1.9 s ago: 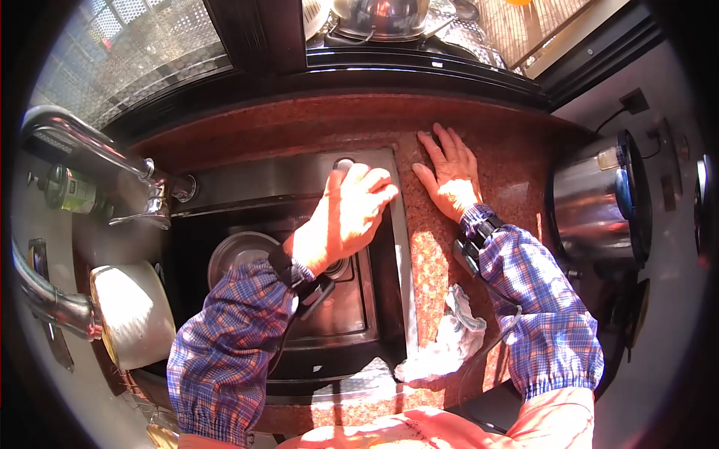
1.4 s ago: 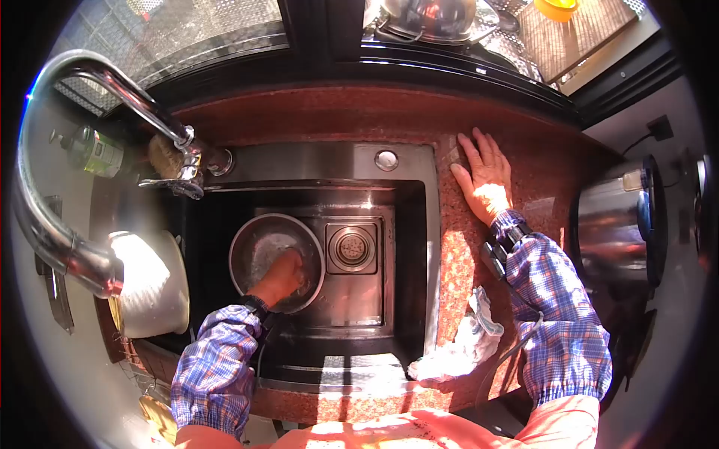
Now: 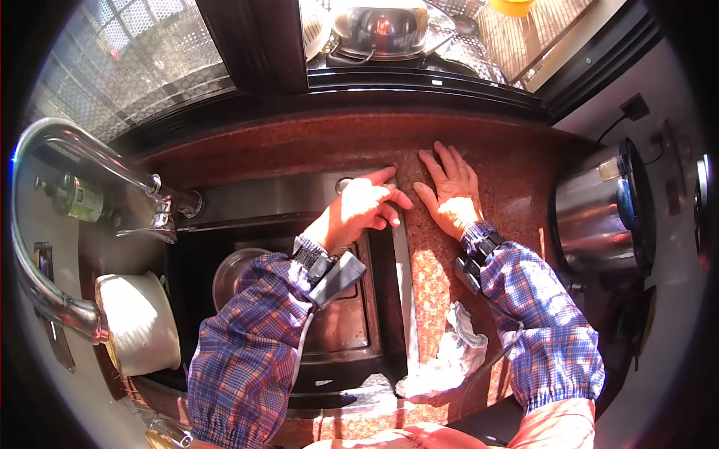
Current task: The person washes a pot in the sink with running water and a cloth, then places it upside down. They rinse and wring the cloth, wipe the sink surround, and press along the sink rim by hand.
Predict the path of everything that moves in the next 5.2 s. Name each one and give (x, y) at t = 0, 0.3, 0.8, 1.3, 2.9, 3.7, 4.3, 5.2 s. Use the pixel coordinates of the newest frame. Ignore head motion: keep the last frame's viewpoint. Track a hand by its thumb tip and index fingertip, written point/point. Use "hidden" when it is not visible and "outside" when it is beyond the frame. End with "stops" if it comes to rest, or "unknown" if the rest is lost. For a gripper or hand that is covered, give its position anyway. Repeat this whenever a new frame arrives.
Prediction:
left hand: (396, 189)/(389, 173) (369, 209)/(373, 190) (251, 202)/(244, 185) (281, 195)/(270, 179) (234, 173)/(235, 160) (247, 171)/(251, 154) (228, 179)/(235, 156) (235, 178)/(244, 154)

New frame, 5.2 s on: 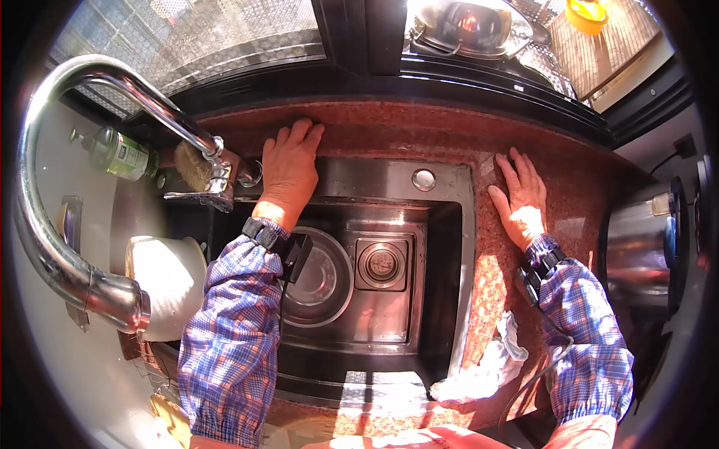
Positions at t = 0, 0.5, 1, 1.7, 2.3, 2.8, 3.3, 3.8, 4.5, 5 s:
left hand: (305, 152)/(318, 129) (289, 157)/(303, 131) (299, 157)/(312, 130) (288, 161)/(292, 132) (291, 158)/(289, 130) (288, 158)/(283, 133) (287, 152)/(283, 129) (295, 153)/(292, 128) stops

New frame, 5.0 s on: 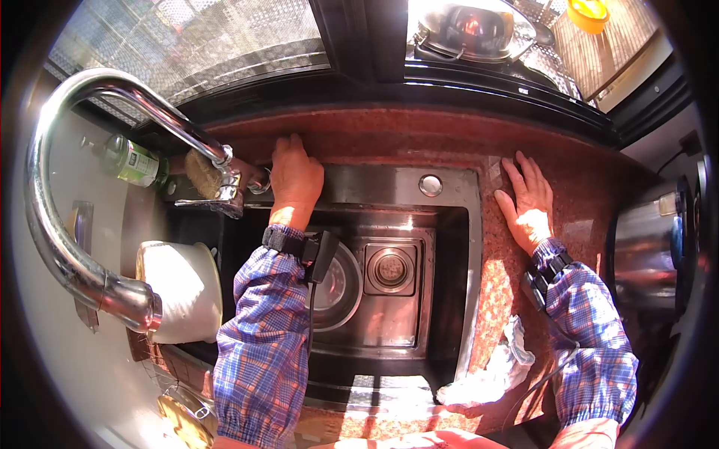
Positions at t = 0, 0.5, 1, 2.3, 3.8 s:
left hand: (304, 157)/(296, 136) (301, 161)/(291, 136) (301, 161)/(291, 136) (309, 159)/(304, 136) (310, 191)/(299, 169)

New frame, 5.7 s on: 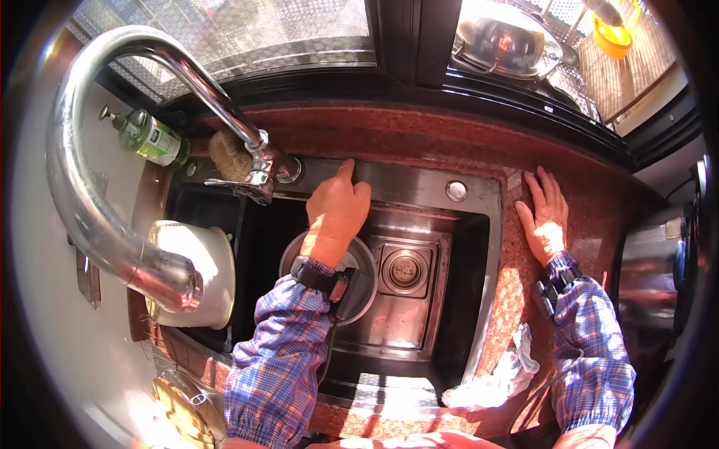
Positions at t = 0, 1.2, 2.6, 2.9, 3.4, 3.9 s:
left hand: (359, 184)/(345, 162) (328, 172)/(305, 161) (412, 189)/(393, 172) (388, 189)/(374, 168) (426, 192)/(403, 171) (407, 197)/(412, 173)

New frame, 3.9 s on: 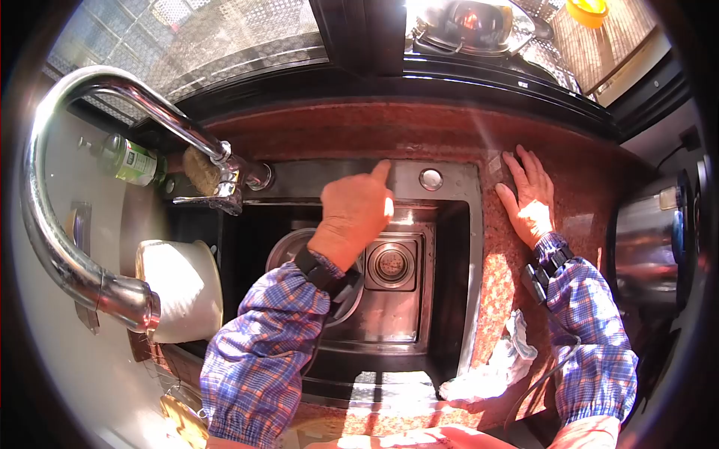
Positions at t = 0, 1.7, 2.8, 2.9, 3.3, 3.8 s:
left hand: (379, 191)/(382, 166) (310, 181)/(316, 159) (313, 233)/(323, 233) (312, 194)/(324, 189) (323, 183)/(293, 166) (383, 185)/(362, 165)

